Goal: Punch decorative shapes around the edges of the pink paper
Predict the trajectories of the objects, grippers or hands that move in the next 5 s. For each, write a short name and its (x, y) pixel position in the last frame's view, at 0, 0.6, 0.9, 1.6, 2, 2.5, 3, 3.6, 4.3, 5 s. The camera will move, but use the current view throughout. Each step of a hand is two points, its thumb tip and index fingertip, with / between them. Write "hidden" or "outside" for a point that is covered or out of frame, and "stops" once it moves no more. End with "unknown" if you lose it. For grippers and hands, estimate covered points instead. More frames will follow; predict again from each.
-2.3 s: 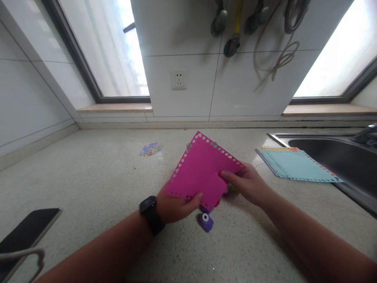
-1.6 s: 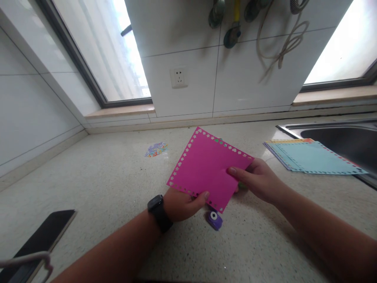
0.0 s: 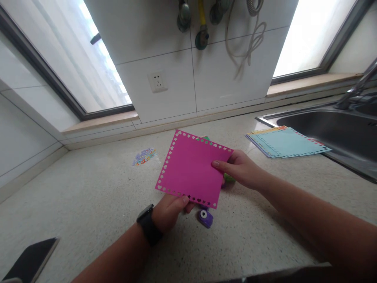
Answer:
pink paper sheet with punched border: (194, 168) (192, 169) (193, 169) (192, 169) (193, 168) (204, 163) (210, 161) (212, 161) (210, 163) (207, 168)
left hand: (189, 194)/(186, 211) (196, 195)/(186, 216) (197, 197)/(191, 217) (200, 203)/(194, 219) (199, 203)/(189, 222) (195, 197)/(205, 205) (192, 194)/(205, 203) (190, 190)/(202, 206) (194, 193)/(201, 210) (201, 196)/(203, 204)
right hand: (212, 164)/(213, 170) (211, 165)/(213, 171) (212, 165)/(213, 170) (212, 165)/(213, 170) (212, 164)/(214, 170) (222, 155)/(217, 156) (226, 151)/(220, 149) (227, 150)/(222, 149) (225, 151)/(219, 150) (223, 154)/(218, 156)

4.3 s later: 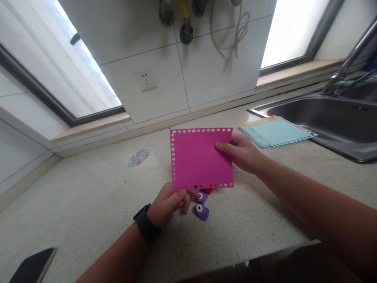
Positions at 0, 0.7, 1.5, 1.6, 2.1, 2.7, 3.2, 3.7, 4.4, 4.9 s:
pink paper sheet with punched border: (201, 158) (199, 163) (197, 164) (197, 165) (193, 169) (192, 169) (193, 168) (188, 168) (183, 168) (183, 170)
left hand: (188, 188)/(197, 204) (194, 191)/(199, 198) (199, 194)/(200, 199) (199, 195)/(200, 199) (200, 198)/(201, 202) (198, 201)/(202, 197) (198, 201)/(203, 199) (200, 200)/(207, 196) (197, 195)/(198, 212) (200, 193)/(192, 212)
right hand: (215, 145)/(210, 144) (213, 148)/(209, 150) (212, 149)/(207, 152) (211, 150)/(207, 152) (206, 154)/(203, 156) (205, 154)/(201, 156) (205, 154)/(200, 153) (200, 154)/(196, 153) (198, 157)/(193, 156) (197, 158)/(191, 156)

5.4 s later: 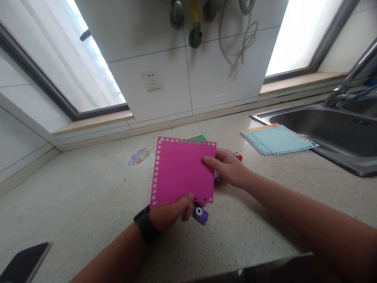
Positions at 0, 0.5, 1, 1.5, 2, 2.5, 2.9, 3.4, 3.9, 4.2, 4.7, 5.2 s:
pink paper sheet with punched border: (183, 171) (169, 164) (168, 163) (168, 164) (166, 164) (166, 166) (167, 165) (164, 164) stops
red craft punch: hidden (205, 191) (204, 189) (203, 166) (202, 169) (199, 173) stops
left hand: (196, 189)/(185, 219) (183, 178)/(178, 205) (182, 178)/(179, 205) (182, 180)/(178, 206) (183, 179)/(177, 205) (186, 181)/(179, 205) (187, 183)/(179, 206) (188, 183)/(180, 206) stops
right hand: (203, 157)/(198, 158) (207, 160)/(205, 164) (207, 199)/(208, 188) (204, 173)/(201, 163) (204, 178)/(202, 165) (201, 182)/(198, 170) (199, 174)/(200, 168) (197, 173)/(199, 175) (195, 175)/(200, 181) stops

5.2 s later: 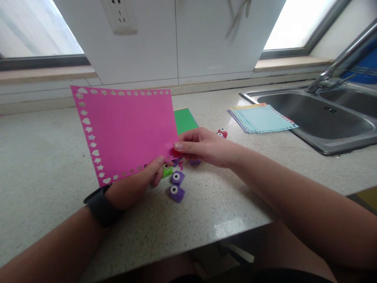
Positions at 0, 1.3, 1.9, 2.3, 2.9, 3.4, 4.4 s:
red craft punch: (177, 148) (177, 149) (178, 150) (179, 149) (180, 140) (180, 139) (177, 147)
right hand: (171, 148)/(177, 157) (170, 149)/(179, 157) (168, 153)/(175, 160) (169, 153)/(173, 158) (175, 138)/(173, 143) (176, 137)/(176, 146) (171, 147)/(175, 154)

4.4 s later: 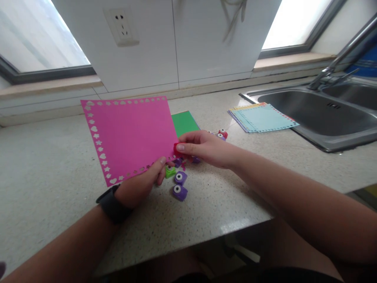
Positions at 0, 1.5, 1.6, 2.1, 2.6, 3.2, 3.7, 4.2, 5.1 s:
right hand: (173, 149)/(177, 155) (171, 154)/(179, 159) (172, 156)/(177, 160) (170, 151)/(179, 160) (171, 151)/(182, 160) (171, 150)/(181, 160) (171, 152)/(179, 158) (171, 154)/(174, 156) (172, 155)/(173, 154)

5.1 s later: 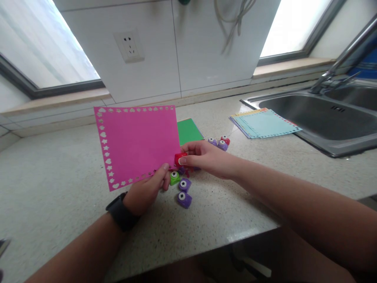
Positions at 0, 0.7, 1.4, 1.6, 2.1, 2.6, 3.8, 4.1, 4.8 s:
pink paper sheet with punched border: (140, 144) (141, 143) (144, 143) (149, 140) (142, 137) (146, 135) (149, 186) (155, 183) (195, 194)
red craft punch: (180, 160) (180, 160) (183, 165) (182, 165) (180, 162) (181, 162) (184, 149) (186, 145) (189, 152)
right hand: (176, 164)/(177, 162) (175, 167)/(181, 160) (176, 178)/(186, 162) (176, 177)/(186, 163) (176, 165)/(183, 160) (178, 164)/(181, 161) (188, 159)/(179, 154) (191, 156)/(182, 148) (192, 156)/(190, 148)

